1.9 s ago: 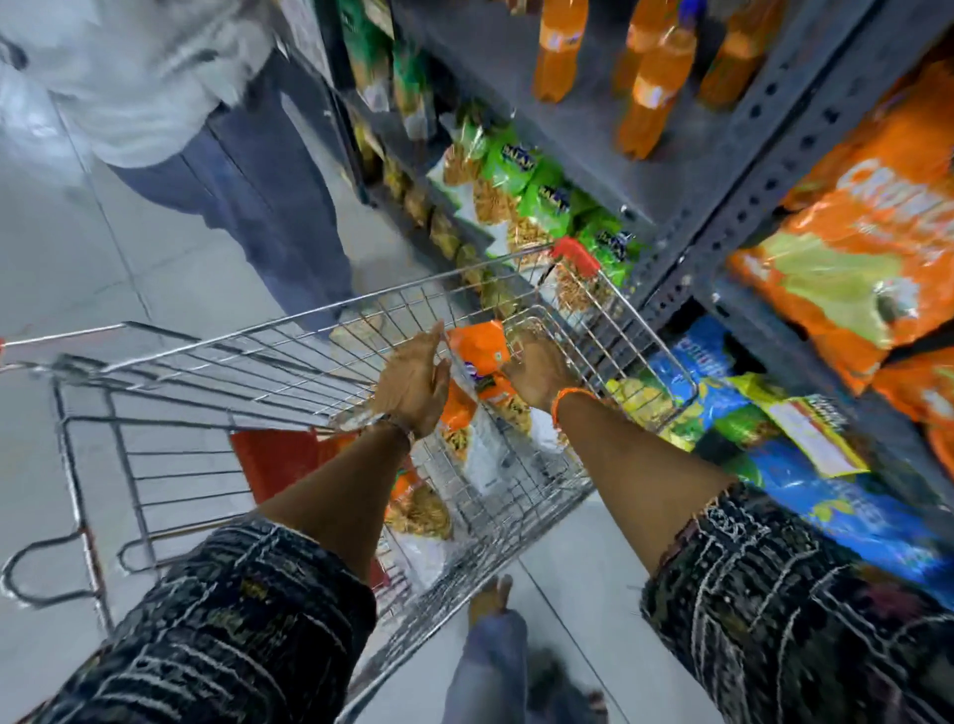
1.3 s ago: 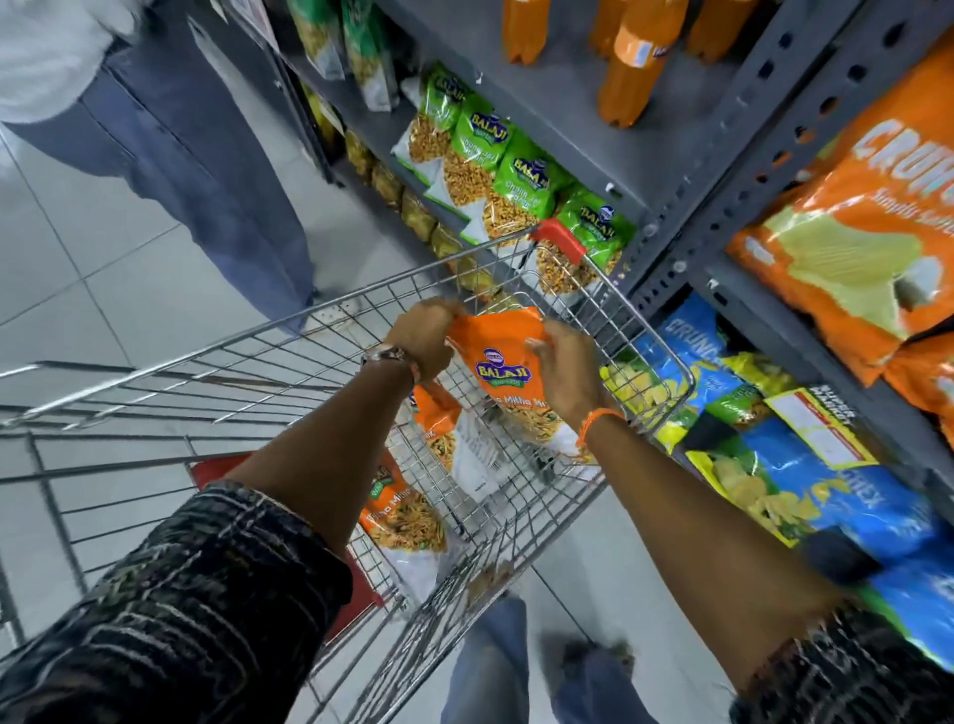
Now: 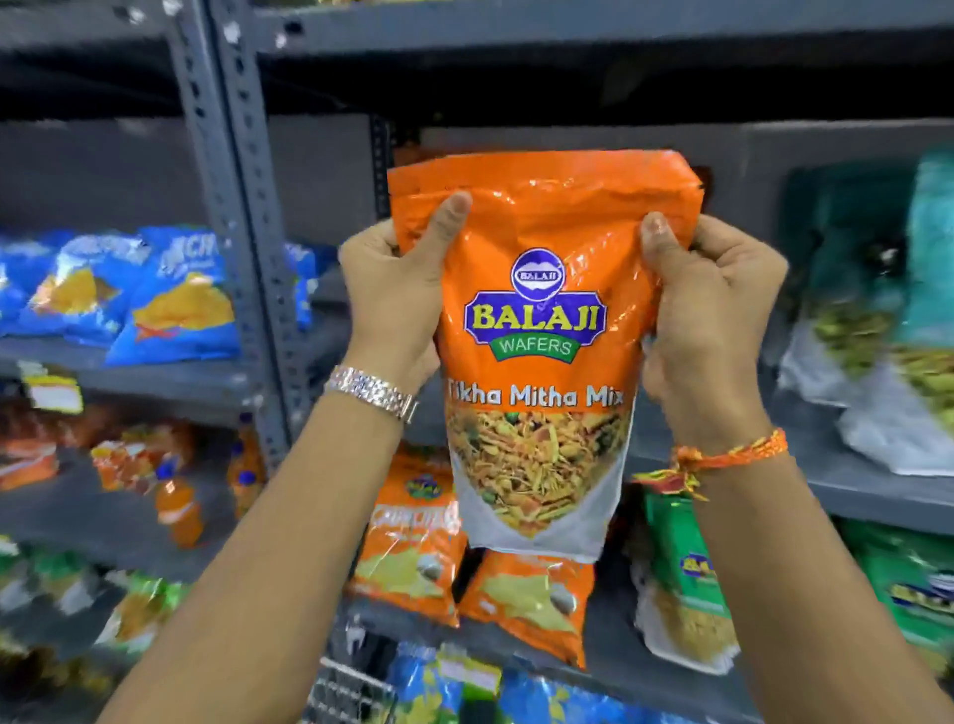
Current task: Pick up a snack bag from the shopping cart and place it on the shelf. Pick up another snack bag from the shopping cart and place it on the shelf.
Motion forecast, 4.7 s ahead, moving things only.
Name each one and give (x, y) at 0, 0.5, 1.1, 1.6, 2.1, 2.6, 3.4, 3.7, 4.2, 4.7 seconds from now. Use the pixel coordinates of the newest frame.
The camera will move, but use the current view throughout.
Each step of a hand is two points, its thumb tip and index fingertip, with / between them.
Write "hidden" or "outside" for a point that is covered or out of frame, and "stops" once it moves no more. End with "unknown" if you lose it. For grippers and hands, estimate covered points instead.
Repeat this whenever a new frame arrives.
orange Balaji Tikha Mitha Mix bag: (540, 351) (656, 268) (640, 277) stops
orange Balaji Tikha Mitha Mix bag: outside outside outside outside outside outside outside outside outside (212, 654)
left hand: (474, 212)/(460, 250) (625, 144)/(604, 174) (610, 175)/(596, 190) (549, 194)/(515, 165) (272, 390)/(239, 368) outside outside outside outside (126, 657)/(139, 622)
right hand: (649, 216)/(633, 228) (752, 160)/(738, 165) (715, 197)/(712, 199) (682, 220)/(745, 179) (385, 408)/(407, 357) outside/(227, 681) outside outside outside outside/(250, 672)

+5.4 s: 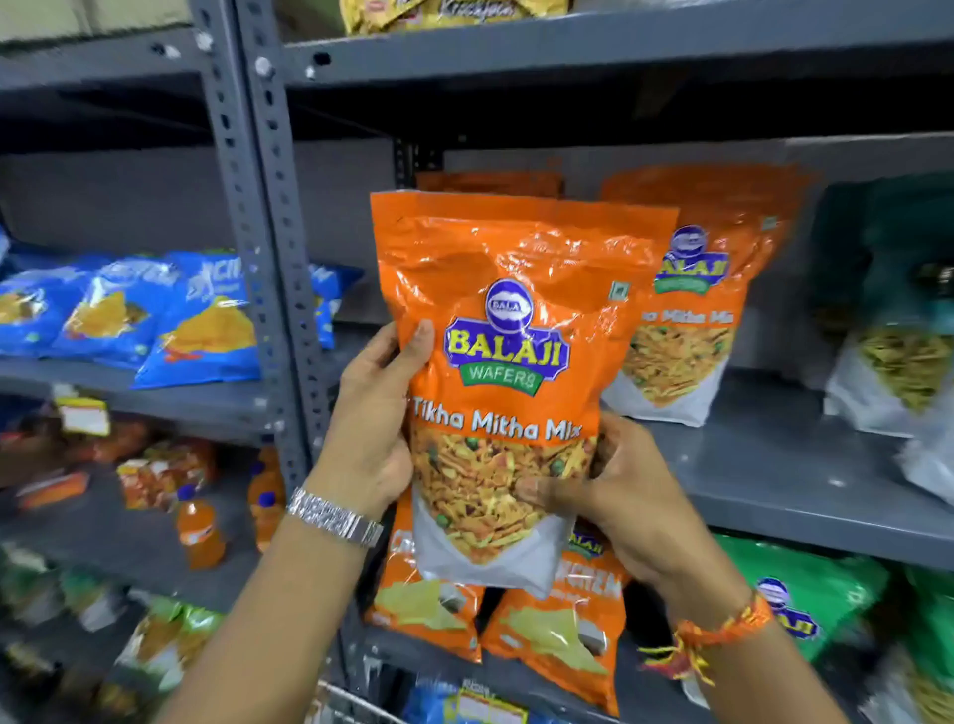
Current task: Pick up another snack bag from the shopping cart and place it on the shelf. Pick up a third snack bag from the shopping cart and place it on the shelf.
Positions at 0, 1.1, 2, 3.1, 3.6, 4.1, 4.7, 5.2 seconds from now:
orange Balaji Tikha Mitha Mix bag: (504, 388) (605, 311) stops
orange Balaji Tikha Mitha Mix bag: hidden hidden hidden outside outside outside (234, 616) (414, 478)
left hand: (443, 327)/(452, 315) (551, 272)/(545, 262) (167, 563)/(157, 538) outside outside outside (148, 618)/(130, 603) (341, 408)/(320, 394)
right hand: (532, 497)/(541, 424) (621, 384)/(647, 335) (332, 602)/(353, 550) unknown

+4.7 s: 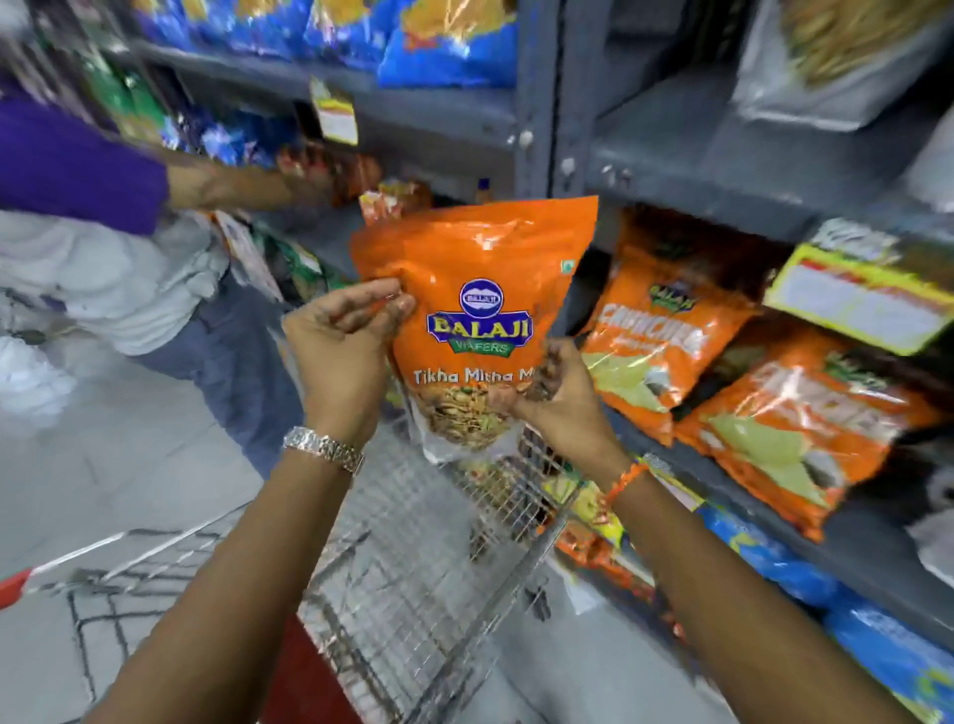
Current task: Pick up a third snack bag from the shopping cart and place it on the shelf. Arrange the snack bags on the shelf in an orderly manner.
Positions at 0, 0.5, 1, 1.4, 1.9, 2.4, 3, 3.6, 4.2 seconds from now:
orange Balaji Tikha Mitha Mix bag: (474, 328) (764, 188) hidden hidden outside outside outside stops
orange Balaji Tikha Mitha Mix bag: (835, 52) (835, 52) (835, 52) (835, 52) (835, 52) (835, 52) (835, 52) outside outside
left hand: (410, 306)/(397, 288) (692, 40)/outside unknown
right hand: (490, 401)/(526, 362) (814, 290)/(923, 249) unknown

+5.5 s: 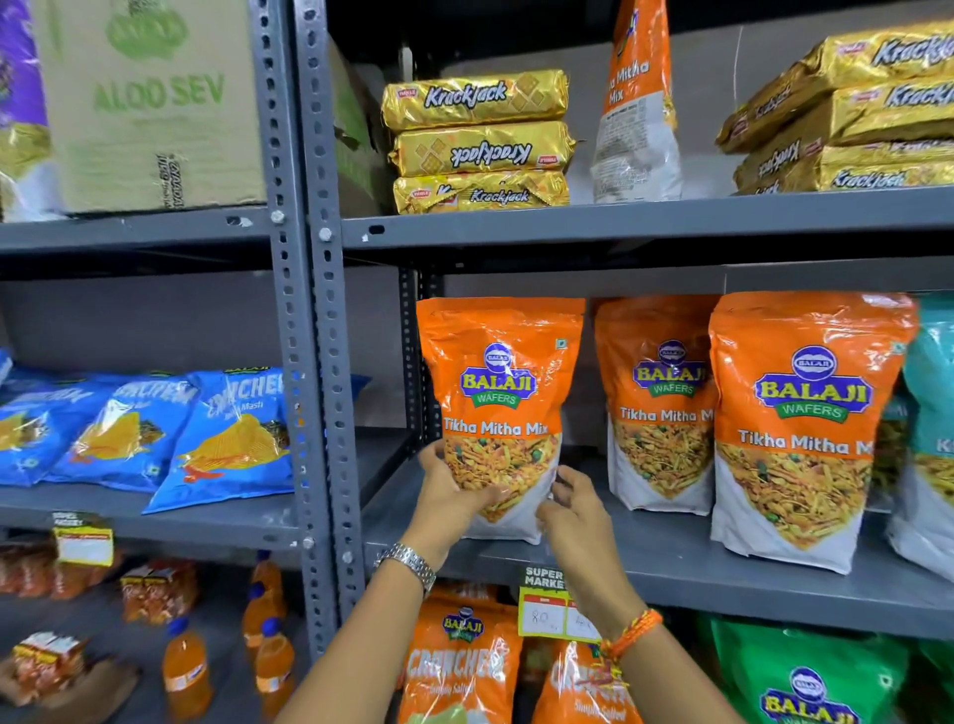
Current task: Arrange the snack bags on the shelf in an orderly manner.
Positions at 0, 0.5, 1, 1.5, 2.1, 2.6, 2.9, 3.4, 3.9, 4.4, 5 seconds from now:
orange Balaji Tikha Mitha Mix bag: (657, 403) (657, 403) (657, 403) (657, 403) (650, 400) (660, 398) (652, 399) hidden hidden hidden (809, 401)
orange Balaji Tikha Mitha Mix bag: (499, 415) (477, 415) (479, 416) (477, 413) (463, 416) stops
orange Balaji Tikha Mitha Mix bag: (802, 428) (802, 428) (802, 428) (802, 428) (800, 425) (796, 426) (783, 428) (715, 423) (700, 420) stops
teal Balaji Khatta Mitha bag: (927, 440) (927, 440) (927, 440) (927, 440) (927, 440) (927, 440) (927, 440) (927, 440) (927, 440) (927, 440) outside
left hand: (504, 492)/(454, 445) (491, 504)/(431, 454) (489, 503)/(433, 457) (493, 495)/(413, 439) (672, 488)/(610, 436) (687, 481)/(637, 424) (684, 480)/(614, 418) (634, 342)/(651, 360) (621, 344)/(638, 352) (783, 402)/(722, 360) outside/(908, 426)
right hand: (546, 509)/(547, 470) (548, 371)/(561, 369) (556, 333)/(547, 341) (651, 441)/(653, 420) (763, 523)/(857, 477) (777, 521)/(838, 462) (773, 523)/(827, 469) (705, 522)/(767, 469) (701, 513)/(771, 474) outside outside

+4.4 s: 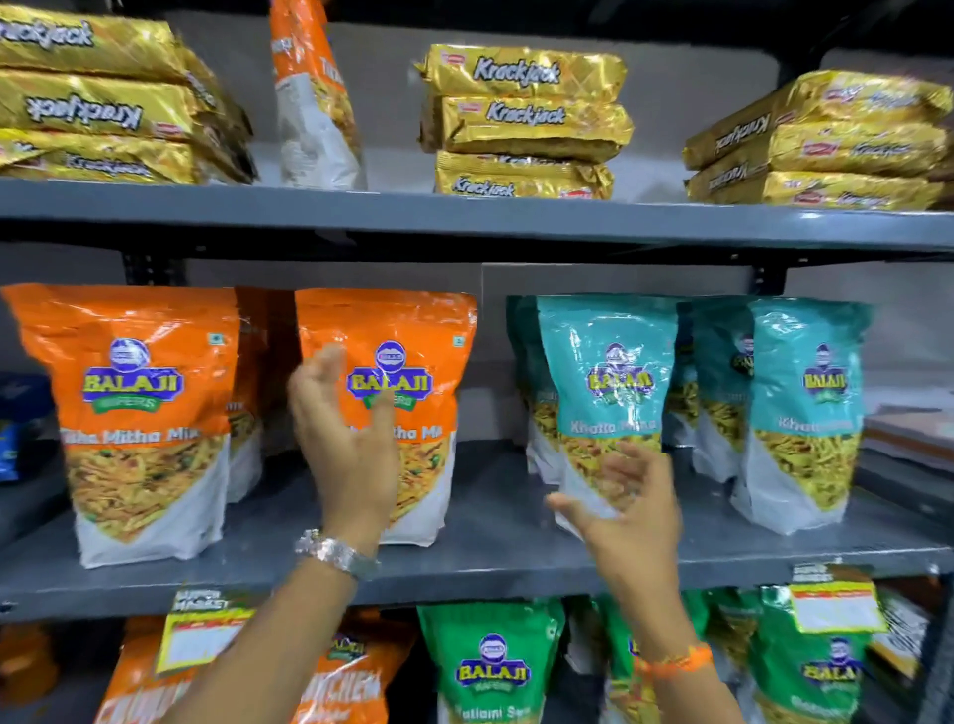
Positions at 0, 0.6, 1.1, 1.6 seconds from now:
teal Balaji Khatta Mitha bag: (802, 415) (802, 415) (802, 415) (776, 412)
left hand: (409, 396)/(360, 356) (607, 432)/(561, 410) (645, 450)/(594, 408) (798, 430)/(747, 427)
right hand: (557, 498)/(620, 449) (622, 515)/(636, 445) (729, 473)/(755, 433) (804, 490)/(836, 435)

